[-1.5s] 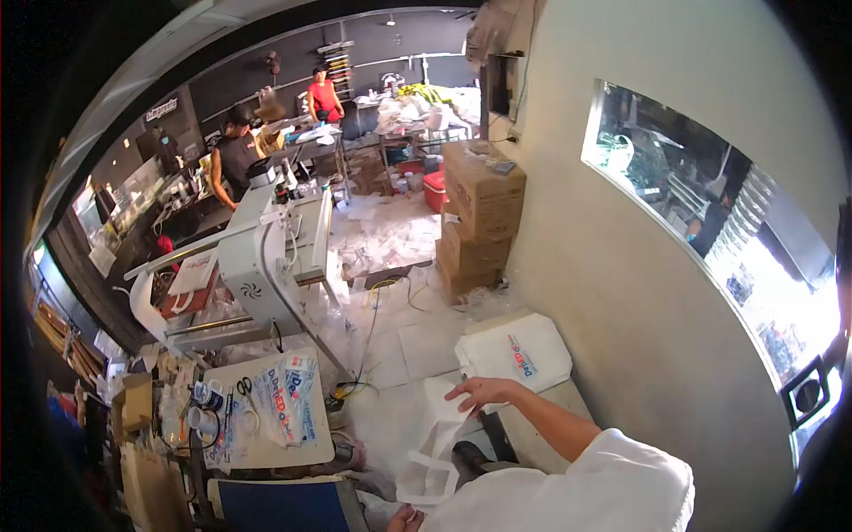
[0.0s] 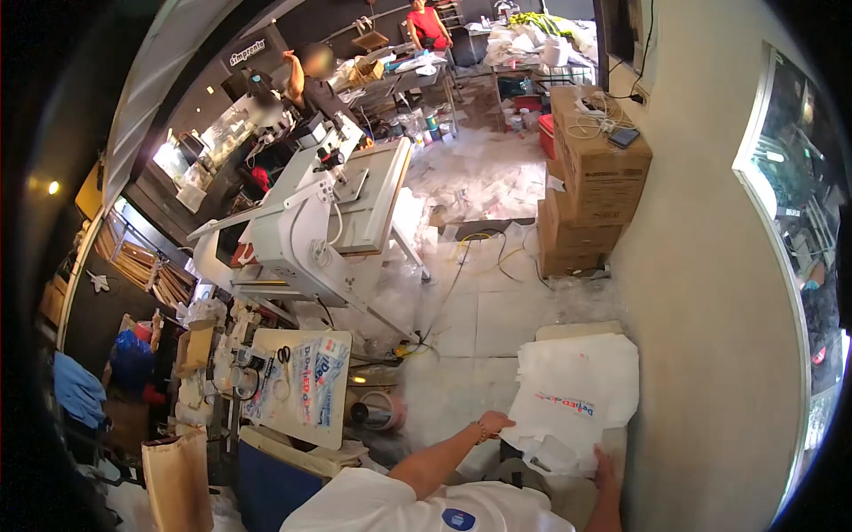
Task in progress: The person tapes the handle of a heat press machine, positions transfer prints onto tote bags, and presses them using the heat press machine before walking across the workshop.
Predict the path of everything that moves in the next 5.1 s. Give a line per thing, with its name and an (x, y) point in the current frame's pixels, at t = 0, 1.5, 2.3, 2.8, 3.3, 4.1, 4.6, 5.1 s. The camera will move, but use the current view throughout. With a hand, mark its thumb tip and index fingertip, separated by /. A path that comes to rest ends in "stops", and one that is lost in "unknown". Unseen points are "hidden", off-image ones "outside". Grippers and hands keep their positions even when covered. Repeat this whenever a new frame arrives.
white tote bag with printed logo: (567, 399) (565, 391) (578, 380) (584, 382) (582, 382) (544, 406) stops
left hand: (514, 420)/(511, 420) (493, 401)/(490, 382) (454, 451)/(453, 438) (442, 451)/(441, 443) (445, 459)/(443, 451) (408, 484)/(409, 489) (301, 511)/(304, 513) (312, 511)/(294, 501)
right hand: (595, 446)/(590, 445) (599, 412)/(608, 407) (562, 420)/(572, 414) (555, 422)/(564, 419) (559, 414)/(563, 415) (526, 418)/(533, 419) outside unknown

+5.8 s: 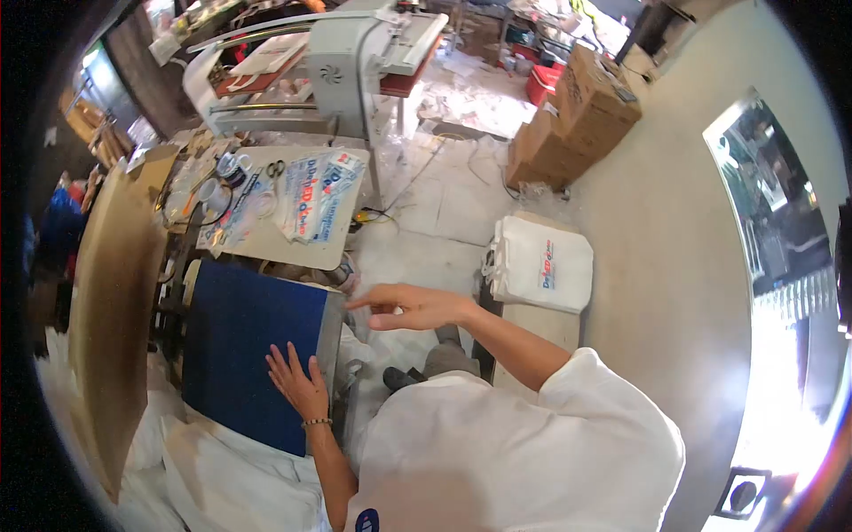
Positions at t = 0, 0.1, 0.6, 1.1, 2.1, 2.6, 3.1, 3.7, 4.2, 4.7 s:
blank white tote bag: (240, 485) (240, 485) (240, 485) (240, 485) (240, 485) (240, 485) (221, 512) (238, 426) (282, 374) (270, 370)
left hand: (310, 355)/(288, 341) (311, 356)/(289, 342) (318, 356)/(293, 341) (319, 356)/(293, 341) outside outside outside outside/(250, 526) (264, 440)/(258, 440) (252, 425)/(243, 427)
right hand: (385, 324)/(359, 309) (411, 326)/(409, 315) (481, 363)/(485, 365) (469, 365)/(471, 369) (282, 345)/(263, 321) (285, 344)/(266, 322) (286, 342)/(272, 317) (318, 387)/(301, 371) (326, 326)/(323, 325) (290, 306)/(282, 288)

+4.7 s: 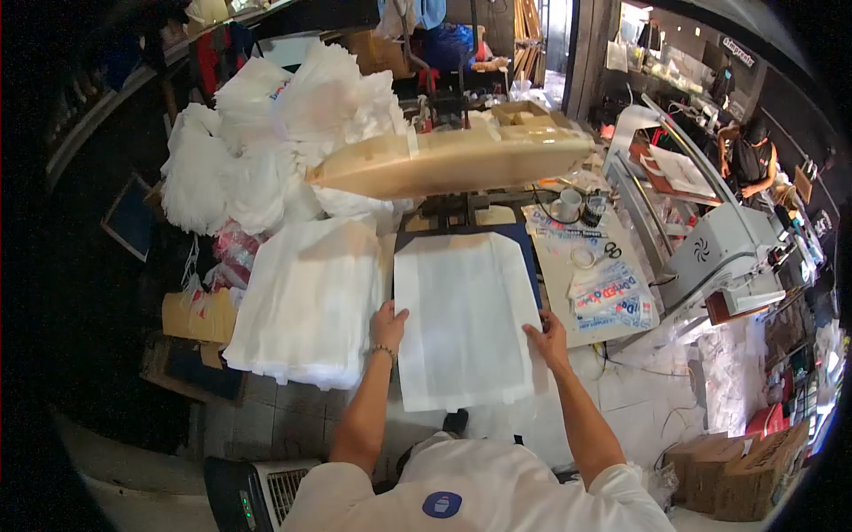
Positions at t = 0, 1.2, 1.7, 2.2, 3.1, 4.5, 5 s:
blank white tote bag: (465, 319) (309, 297) stops
heat press upper platen with handle: (453, 160) (453, 160) hidden hidden (466, 302) stops
left hand: (405, 309)/(399, 299) (230, 278)/(224, 267) unknown

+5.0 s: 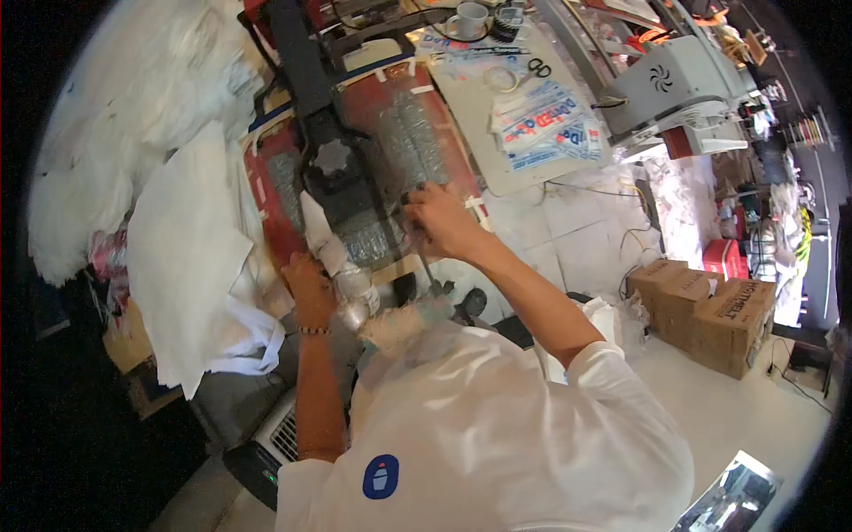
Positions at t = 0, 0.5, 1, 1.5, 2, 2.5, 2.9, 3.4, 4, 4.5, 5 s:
thin roll of masking tape: (501, 80) (501, 79) (502, 79) (521, 58) (537, 215) (512, 257) (493, 291) hidden hidden (434, 313) (446, 290)
left hand: (321, 269)/(321, 255) (336, 250)/(326, 233) (405, 255)/(390, 233) (446, 275)/(428, 249) (446, 271)/(427, 243) (441, 284)/(422, 260) (420, 308)/(411, 299) (428, 329)/(421, 316) (425, 333)/(415, 321) (431, 329)/(415, 325) (402, 339)/(407, 327)
right hand: (415, 231)/(416, 220) (489, 99)/(491, 86) (489, 87)/(485, 85) (515, 68)/(512, 55) (537, 218)/(530, 201) (512, 257)/(504, 240) (497, 287)/(492, 277) (430, 296)/(428, 286) (447, 296)/(446, 290) (450, 286)/(449, 281) (455, 291)/(451, 287)

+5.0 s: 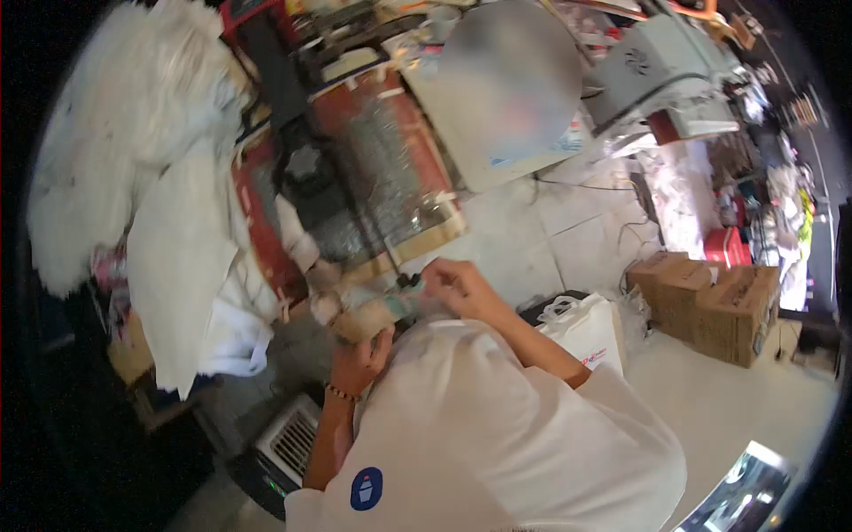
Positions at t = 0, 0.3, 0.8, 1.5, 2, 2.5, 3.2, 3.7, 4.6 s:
thin roll of masking tape: (417, 285) (424, 269) (422, 256) hidden hidden hidden hidden hidden hidden
left hand: (382, 337)/(385, 325) (362, 343)/(345, 318) (303, 314)/(298, 308) (312, 360)/(314, 348) (308, 358)/(307, 347) (330, 324)/(327, 310) (310, 314)/(308, 295) (306, 305)/(302, 288) (304, 307)/(301, 289)
right hand: (429, 286)/(425, 282) (408, 266)/(409, 264) (404, 243)/(407, 240) (382, 342)/(374, 323) (383, 323)/(378, 310) (400, 272)/(401, 264) (399, 244)/(397, 237) (397, 236)/(398, 232) (400, 254)/(393, 247)

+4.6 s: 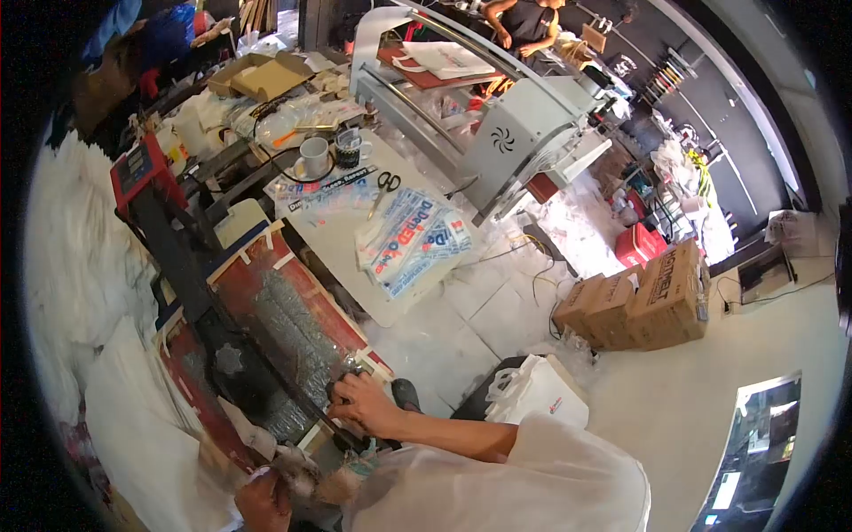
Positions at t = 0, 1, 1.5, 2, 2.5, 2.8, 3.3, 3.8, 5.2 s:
left hand: (281, 483)/(271, 467) (267, 478)/(262, 471) (260, 472)/(260, 469) (262, 466)/(262, 464) (265, 462)/(264, 465) (268, 463)/(265, 468) (268, 460)/(260, 464) (259, 470)/(260, 477) (281, 531)/(267, 517)
right hand: (343, 415)/(334, 411) (345, 411)/(332, 411) (344, 416)/(327, 411) (337, 436)/(314, 422) (319, 449)/(295, 439) (318, 452)/(301, 444) (316, 455)/(295, 449) (316, 447)/(296, 439) (296, 511)/(274, 496)

